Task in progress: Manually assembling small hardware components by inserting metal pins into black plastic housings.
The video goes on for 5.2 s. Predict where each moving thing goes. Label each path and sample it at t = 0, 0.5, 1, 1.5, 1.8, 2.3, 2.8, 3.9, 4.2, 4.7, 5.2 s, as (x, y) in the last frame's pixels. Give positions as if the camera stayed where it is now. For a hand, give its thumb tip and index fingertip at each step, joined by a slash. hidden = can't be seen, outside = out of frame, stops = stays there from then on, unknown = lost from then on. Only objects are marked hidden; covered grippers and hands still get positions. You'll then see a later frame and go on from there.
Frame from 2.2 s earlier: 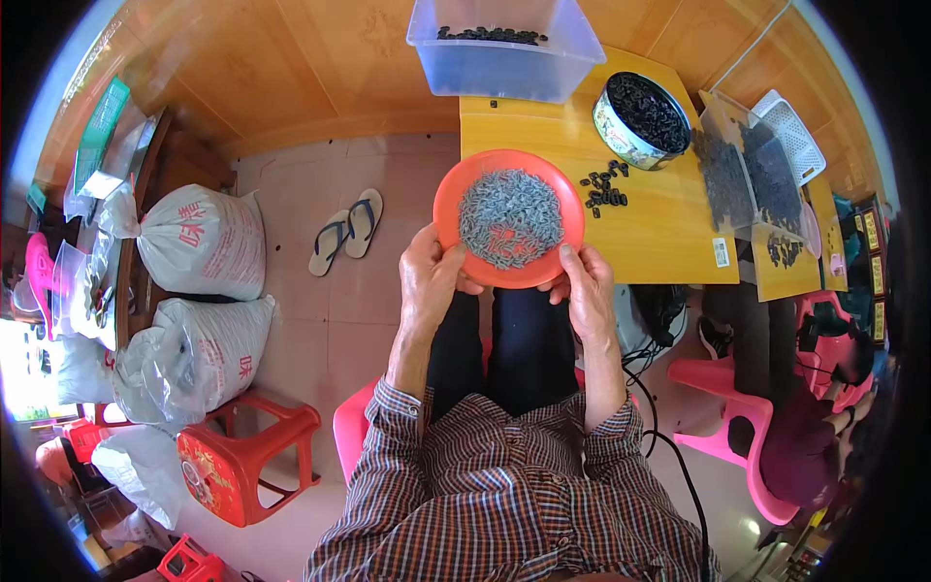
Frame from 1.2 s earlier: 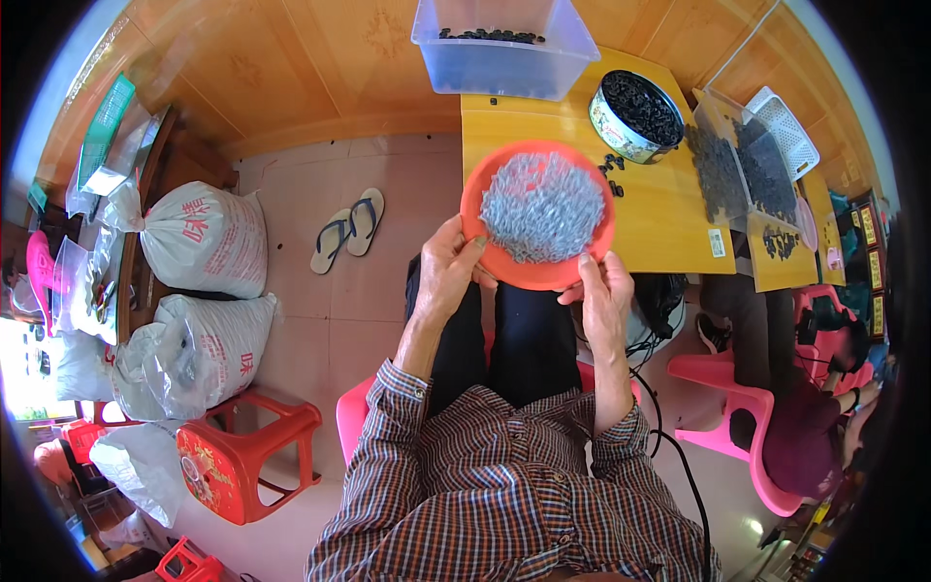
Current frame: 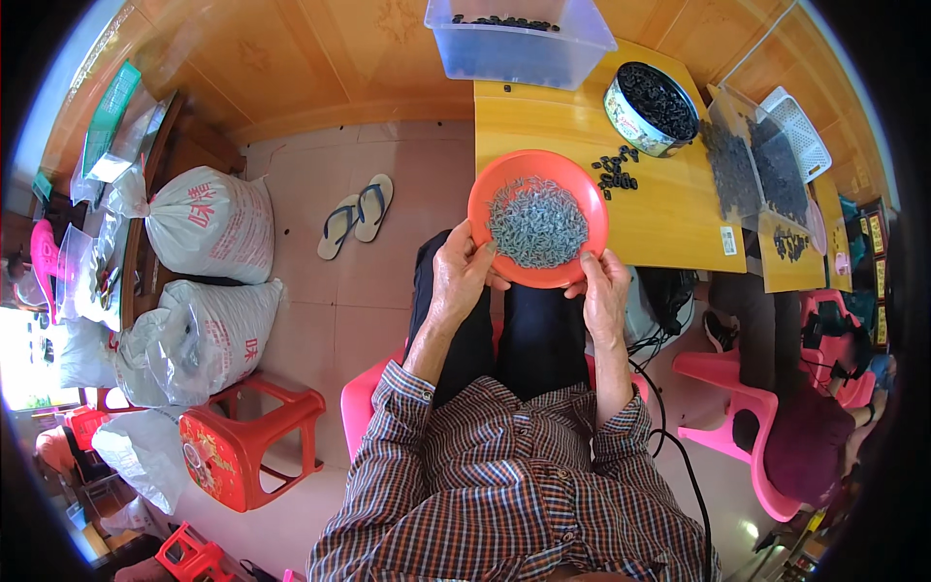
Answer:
orange bowl of metal pins: (537, 218) (550, 219) (546, 211) (551, 212) (539, 220) (535, 222) (533, 221) (512, 200) (508, 151) (514, 136) (518, 137)
left hand: (491, 244)/(491, 221) (501, 237)/(504, 223) (497, 240)/(495, 215) (505, 246)/(501, 216) (492, 244)/(491, 220) (491, 247)/(489, 225) (489, 256)/(489, 239) (454, 208)/(459, 205) (472, 173)/(473, 172) (473, 161)/(480, 173) (513, 194)/(515, 205)
right hand: (589, 250)/(578, 252) (599, 253)/(587, 258) (600, 250)/(587, 251) (599, 253)/(588, 257) (591, 253)/(580, 257) (589, 252)/(577, 256) (589, 250)/(579, 255) (589, 184)/(582, 190) (636, 160)/(628, 163) (672, 124)/(656, 137) (664, 137)/(655, 139)

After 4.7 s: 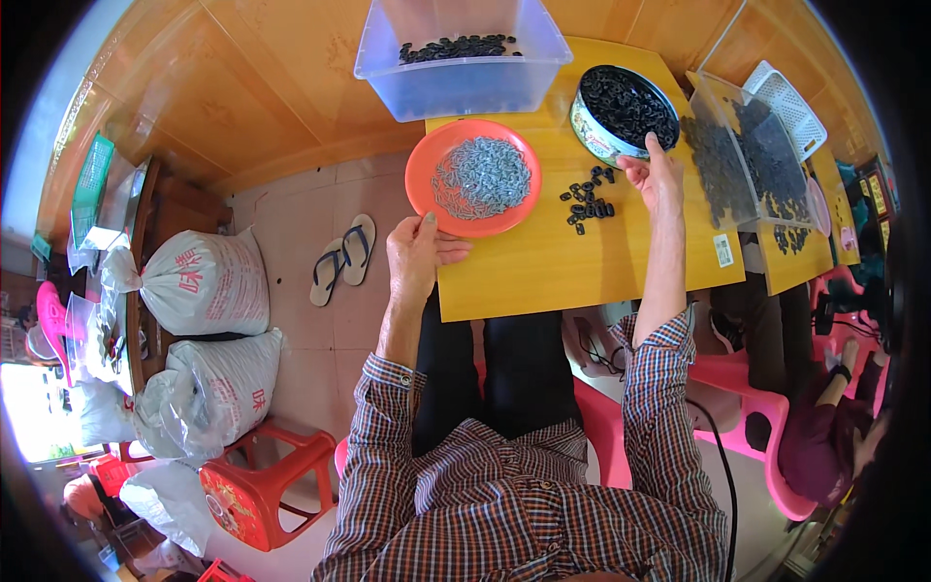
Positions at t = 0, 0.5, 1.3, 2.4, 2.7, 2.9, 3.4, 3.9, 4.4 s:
round printed cookie tin: (624, 115) (624, 117) (620, 106) (618, 98) stops
left hand: (432, 212)/(443, 222) (476, 244)/(482, 252) (582, 117)/(578, 133) (577, 127)/(564, 115) (580, 127)/(567, 113) stops
right hand: (649, 131)/(633, 147) (642, 146)/(633, 149) (632, 161)/(618, 151) (651, 140)/(673, 133) (641, 138)/(671, 131) (638, 132)/(671, 122) (618, 105)/(644, 85) (607, 106)/(622, 103) (607, 125)/(616, 121)

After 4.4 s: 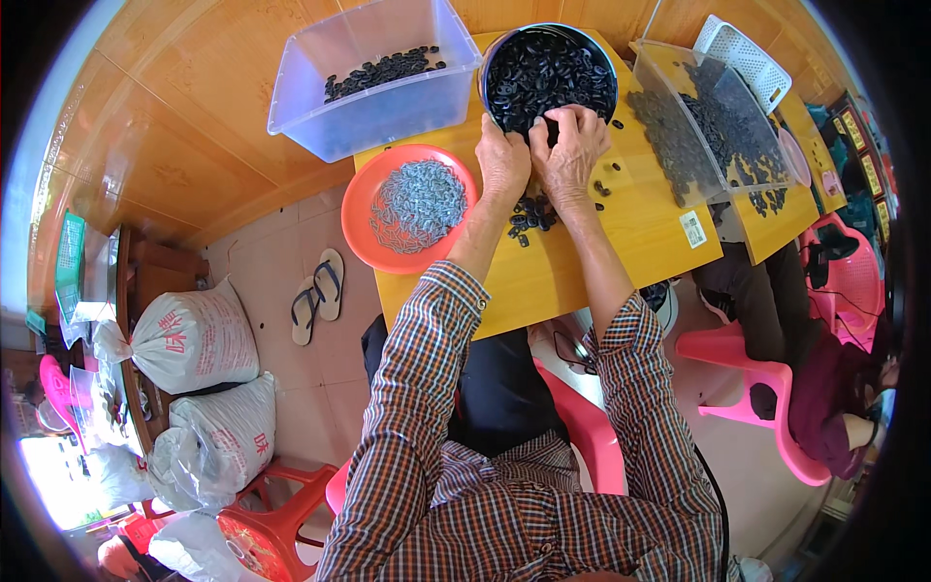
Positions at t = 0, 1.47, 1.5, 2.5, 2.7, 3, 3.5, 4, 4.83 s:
round printed cookie tin: (548, 87) (548, 87) (548, 87) (547, 87) (548, 86) (544, 84) (534, 81) (525, 93) (528, 95)
pile of black plastic housings: (535, 211) (535, 211) (535, 211) (535, 211) (535, 211) (535, 211) (535, 211) (535, 211) (570, 189)
left hand: (509, 132)/(503, 110) (510, 132)/(499, 116) (509, 132)/(499, 116) (509, 131)/(500, 115) (508, 131)/(502, 115) (507, 130)/(502, 117) (506, 126)/(503, 121) (511, 114)/(505, 124) (550, 163)/(541, 154)
right hand: (542, 122)/(551, 116) (541, 124)/(555, 116) (541, 125)/(555, 117) (535, 110)/(547, 104) (538, 117)/(547, 115) (543, 132)/(549, 132) (559, 134)/(564, 129) (648, 160)/(650, 153) (616, 144)/(618, 135)

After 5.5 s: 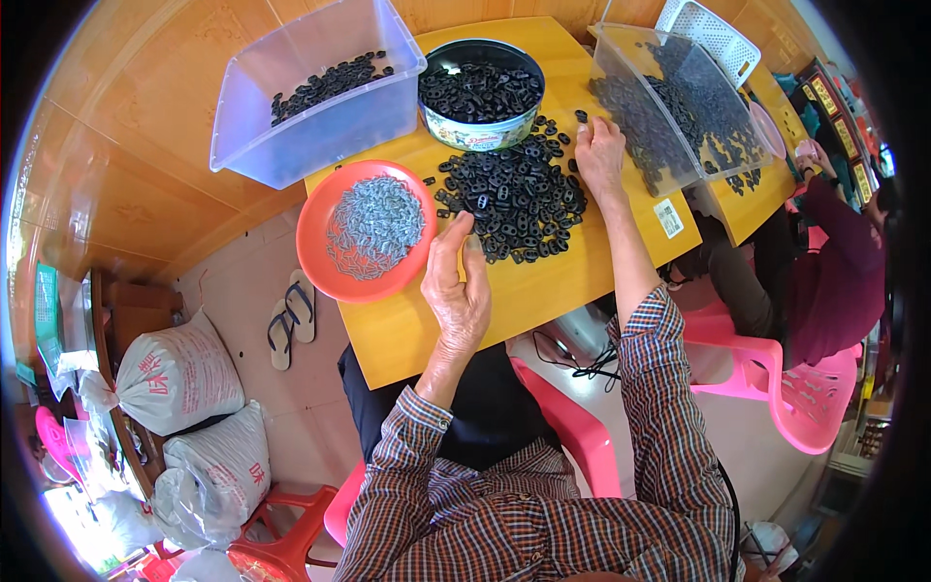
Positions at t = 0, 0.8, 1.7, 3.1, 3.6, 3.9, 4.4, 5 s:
pile of black plastic housings: (512, 196) (508, 197) (494, 200) (486, 183) (500, 197) stops
left hand: (471, 243)/(466, 221) (512, 253)/(474, 219) (538, 260)/(483, 207) (514, 215)/(481, 188) (472, 297)/(461, 271) (471, 314)/(465, 292) (453, 350)/(453, 332) (458, 371)/(459, 358)
right hand: (584, 125)/(591, 115) (541, 121)/(537, 109) (527, 161)/(524, 151) (551, 180)/(558, 168) (531, 268)/(524, 264) (503, 272)/(498, 274) (559, 215)/(551, 210) (550, 240)/(559, 235)

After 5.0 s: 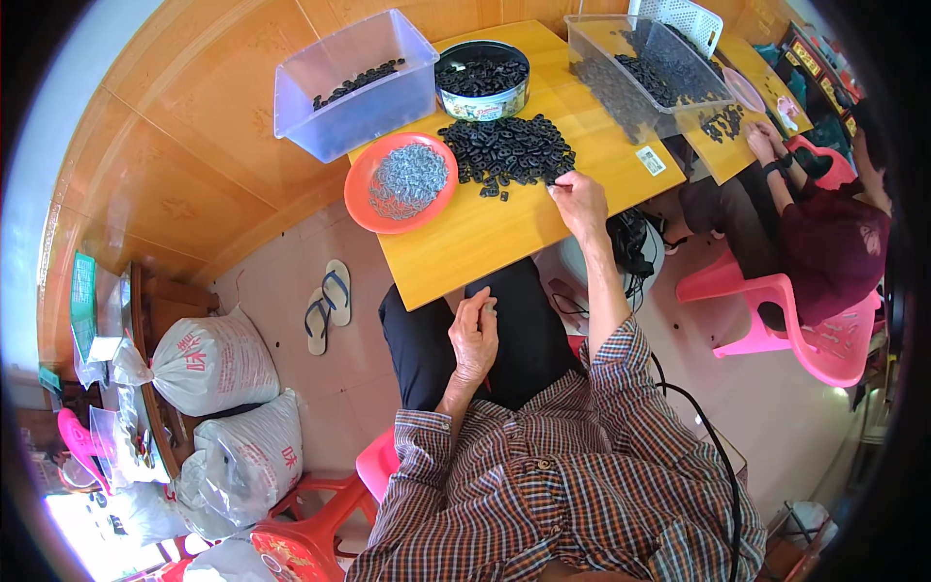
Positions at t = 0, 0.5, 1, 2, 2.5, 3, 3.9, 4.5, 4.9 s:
small black plastic housing: hidden hidden hidden (509, 190) (514, 200) (516, 225) (495, 251) (490, 251) (485, 247)
left hand: (485, 304)/(486, 290) (473, 312)/(471, 299) (409, 323)/(411, 312) (476, 338)/(475, 327) (494, 308)/(490, 297) (496, 312)/(493, 306) (491, 282)/(487, 272) (485, 257)/(489, 254) (475, 251)/(483, 252)
right hand: (554, 190)/(562, 187) (512, 197)/(516, 190) (502, 200)/(504, 198) (510, 192)/(512, 184) (521, 199)/(516, 193) (523, 224)/(517, 215) (501, 249)/(491, 237) (498, 249)/(491, 239) (490, 246)/(488, 246)

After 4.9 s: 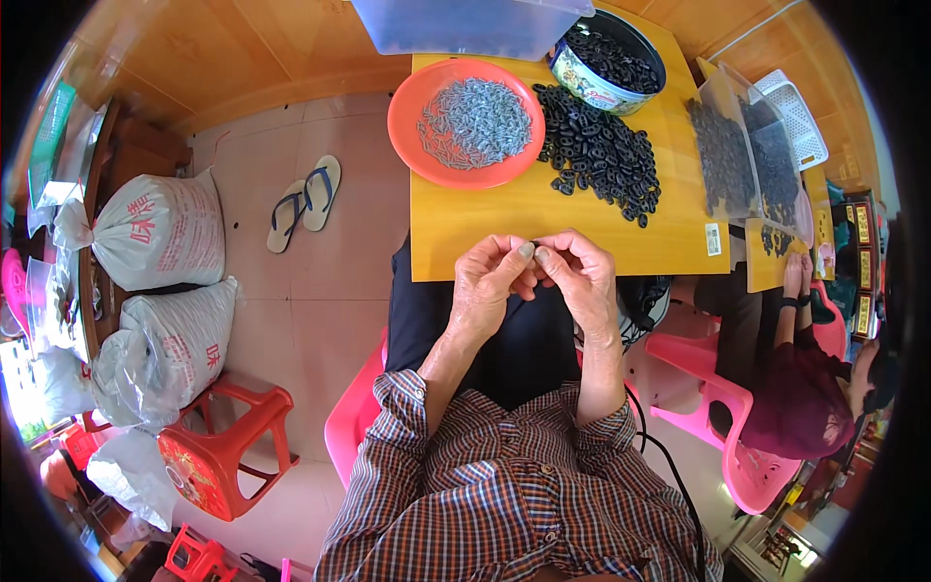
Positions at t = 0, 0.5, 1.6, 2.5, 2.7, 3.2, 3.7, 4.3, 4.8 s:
small black plastic housing: (534, 247) (539, 233) (538, 227) stops
left hand: (522, 247)/(528, 250) (475, 223)/(475, 210) (474, 198)/(464, 168) (473, 184)/(471, 158) (475, 187)/(472, 161) (475, 187)/(474, 160) (474, 184)/(472, 164) (474, 183)/(470, 162) (478, 181)/(473, 175)
right hand: (541, 250)/(537, 247) (544, 236)/(543, 239) stops

